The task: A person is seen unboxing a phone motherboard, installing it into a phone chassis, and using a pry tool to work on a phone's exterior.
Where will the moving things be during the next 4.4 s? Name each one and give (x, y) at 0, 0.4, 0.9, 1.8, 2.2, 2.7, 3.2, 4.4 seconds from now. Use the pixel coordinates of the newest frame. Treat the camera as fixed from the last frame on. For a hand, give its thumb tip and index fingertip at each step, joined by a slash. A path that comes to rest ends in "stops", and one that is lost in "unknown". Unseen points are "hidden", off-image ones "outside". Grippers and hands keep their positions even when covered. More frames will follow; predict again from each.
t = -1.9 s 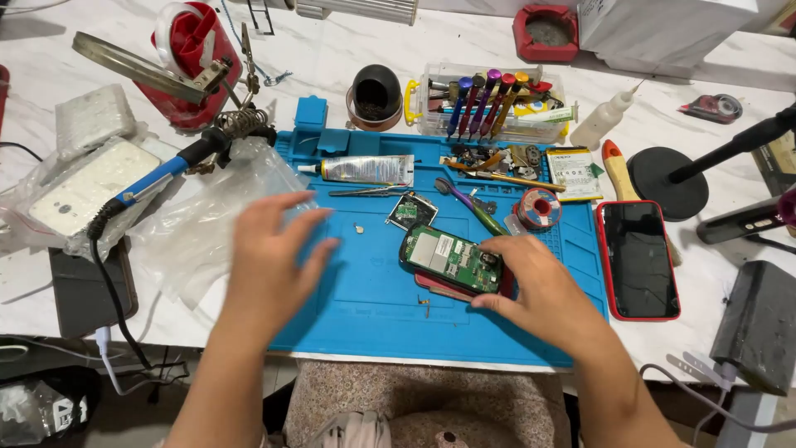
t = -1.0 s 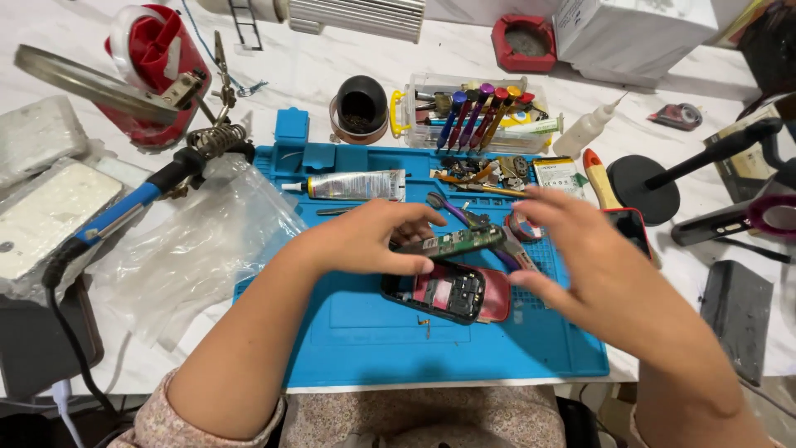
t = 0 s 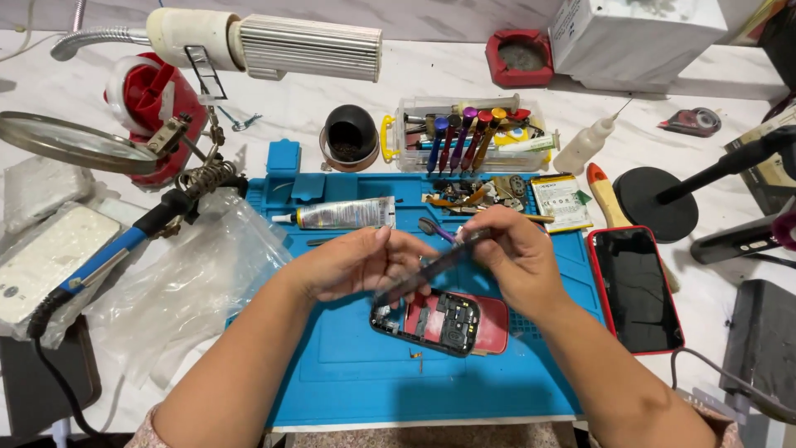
phone body with green motherboard: (429, 269) (435, 244) (445, 239) (365, 182) (359, 179) (368, 182) (387, 186) (402, 232)
black phone chassis frame: (425, 320) (425, 320) (425, 320) (422, 317) (441, 282) (453, 289) (458, 276) (466, 243)
left hand: (391, 226)/(436, 258) (423, 265)/(426, 233) (425, 244)/(429, 239) (346, 184)/(354, 191) (336, 182)/(345, 186) (349, 185)/(357, 189) (372, 194)/(380, 192) (376, 207)/(386, 201)
right hand: (478, 236)/(465, 221) (501, 208)/(483, 192) (490, 227)/(477, 230) (448, 297)/(448, 283) (470, 258)/(463, 259) (467, 262)/(468, 252) (482, 252)/(488, 218) (506, 218)/(524, 196)

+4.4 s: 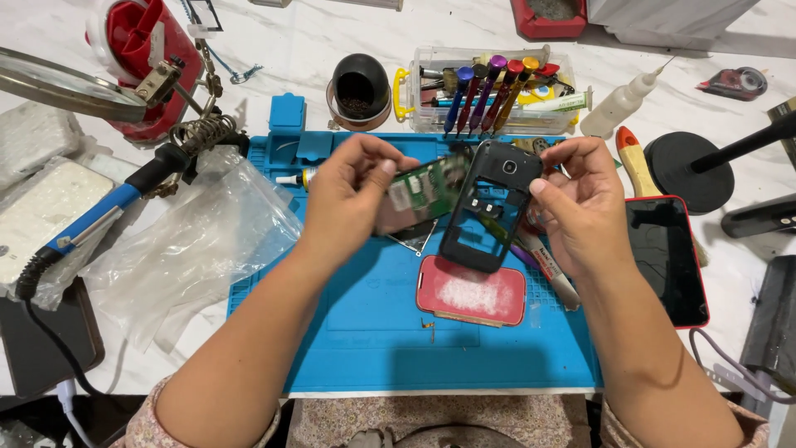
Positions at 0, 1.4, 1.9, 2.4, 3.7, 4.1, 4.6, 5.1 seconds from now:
phone body with green motherboard: (420, 193) (412, 172) (403, 162) stops
black phone chassis frame: (490, 207) (436, 213) stops
left hand: (393, 164)/(404, 157) (391, 166)/(385, 140) (381, 155)/(375, 129) stops
right hand: (534, 180)/(557, 156) (469, 330)/(462, 270) (463, 315)/(458, 274) (475, 305)/(472, 291) (486, 257)/(470, 253) (480, 249)/(475, 252) (481, 252)/(469, 250) (469, 316)/(440, 261)

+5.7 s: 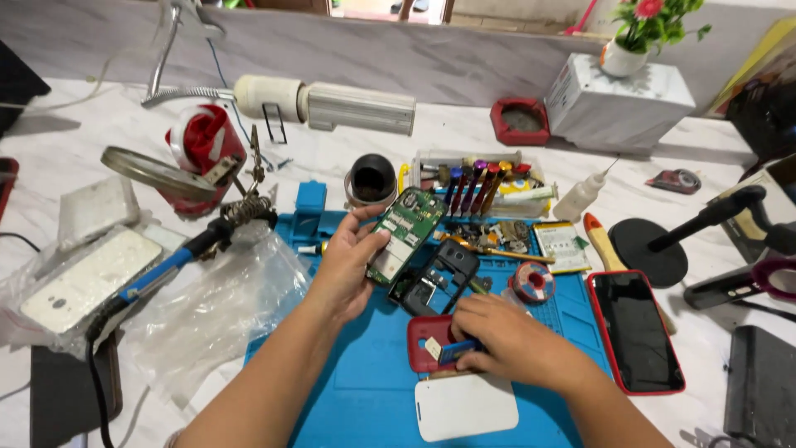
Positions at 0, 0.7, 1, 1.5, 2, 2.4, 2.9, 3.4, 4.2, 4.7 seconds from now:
phone body with green motherboard: (403, 236) (406, 245) (427, 281) (457, 341) (454, 348) stops
black phone chassis frame: (438, 280) (445, 273) (460, 276) (448, 275) stops
blue phone battery: (459, 350) (493, 283) (522, 263) (508, 276) (493, 286) (478, 297) (462, 325) (463, 329) stops
left hand: (387, 231)/(384, 209) (401, 249)/(399, 219) (426, 283)/(435, 251) (457, 323)/(468, 301) (450, 283)/(450, 299) (417, 270)/(452, 240) (444, 276)/(447, 265) (440, 276)/(448, 256) (436, 275)/(443, 256) (430, 281)/(436, 259)
right hand: (456, 368)/(464, 346) (487, 287)/(503, 283) (518, 272)/(542, 250) (520, 261)/(525, 254) (503, 270)/(513, 269) (488, 284)/(498, 284) (465, 308)/(467, 291) (461, 317)/(458, 292) (461, 304)/(457, 288) (481, 236)/(496, 194)

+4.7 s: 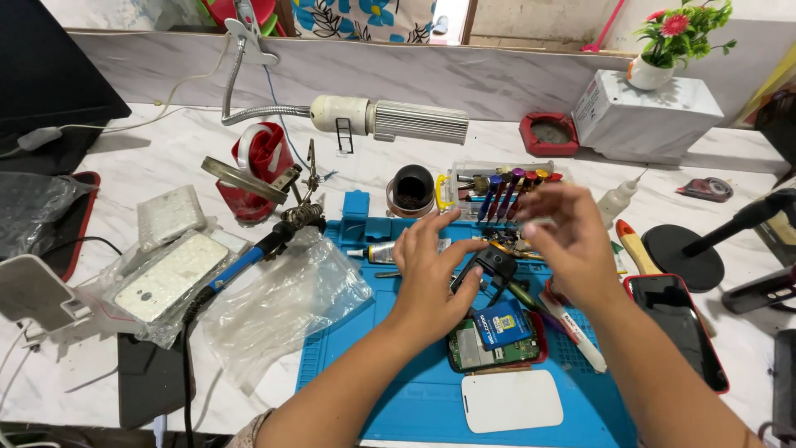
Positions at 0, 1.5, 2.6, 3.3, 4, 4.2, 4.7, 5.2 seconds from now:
black smartphone with dark red edges: hidden (493, 19) (476, 222) (504, 243) (503, 243) (507, 243) (504, 245) (481, 267)
left hand: (479, 271)/(484, 251) (498, 280)/(507, 263) (449, 236)/(461, 211) (471, 248)/(489, 229) (477, 246)/(495, 229) (478, 249)/(496, 231) (475, 245)/(492, 225) (452, 252)/(468, 242)
right hand: (526, 229)/(538, 192) (516, 44)/(522, 46) (500, 275)/(506, 253) (523, 256)/(500, 243) (508, 280)/(501, 251) (539, 252)/(502, 247) (498, 296)/(497, 247) (530, 264)/(487, 271)

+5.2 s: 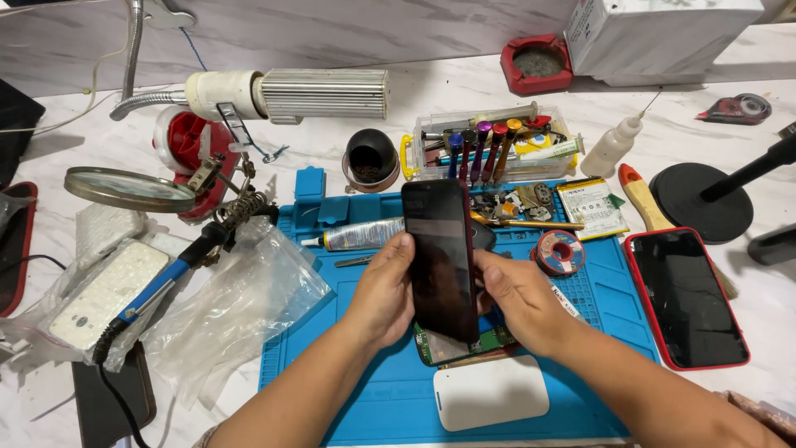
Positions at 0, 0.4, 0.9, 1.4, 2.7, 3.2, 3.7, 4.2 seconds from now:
black smartphone with dark red edges: (440, 260) (447, 276) (450, 277) (454, 272) (449, 252) (446, 253) (467, 258) (433, 252)
left hand: (408, 242)/(430, 226) (419, 246)/(444, 241) (420, 243)/(447, 240) (418, 241)/(446, 233) (406, 232)/(433, 234) (401, 230)/(433, 225) (427, 252)/(454, 235) (406, 241)/(420, 218)
right hand: (491, 261)/(445, 267) (479, 272)/(458, 273) (474, 283)/(455, 272) (485, 277)/(466, 265) (455, 300)/(455, 242) (457, 300)/(448, 242) (506, 238)/(461, 236) (499, 241)/(440, 241)

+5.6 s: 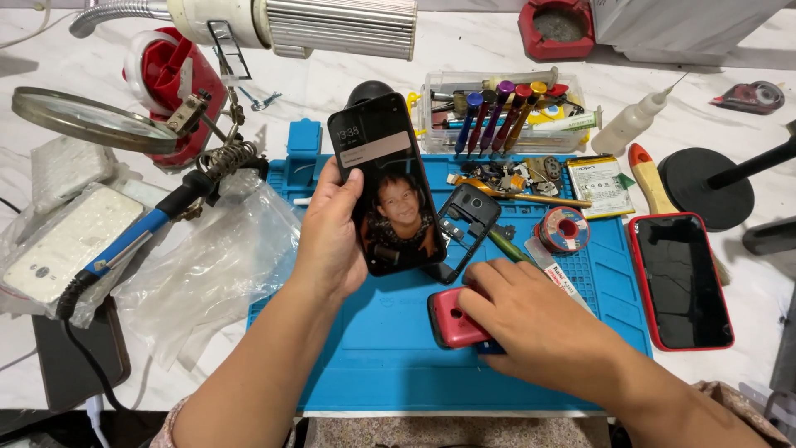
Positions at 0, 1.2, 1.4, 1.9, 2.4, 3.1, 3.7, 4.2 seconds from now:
black phone chassis frame: (459, 231) (427, 279) (423, 276) (577, 171) (567, 175) (585, 193) (585, 193) hidden
red back cover with flip flap: (475, 317) (450, 245) (452, 247) (616, 174) (600, 172) (614, 189) stops
black smartphone with dark red edges: (386, 184) (366, 178) (363, 176) (363, 175) (372, 178) (358, 173) stops
left hand: (358, 171)/(364, 147) (333, 166)/(340, 135) (328, 163)/(336, 135) (329, 161)/(337, 138) (347, 164)/(352, 142) (329, 160)/(336, 131) (328, 160)/(335, 138) (333, 163)/(343, 142)
right hand: (487, 355)/(469, 311) (467, 251)/(435, 235) (454, 237)/(435, 231) (617, 218)/(601, 138) (594, 216)/(595, 136) (472, 342)/(477, 344) (433, 325)/(437, 328) (533, 184)/(529, 167)

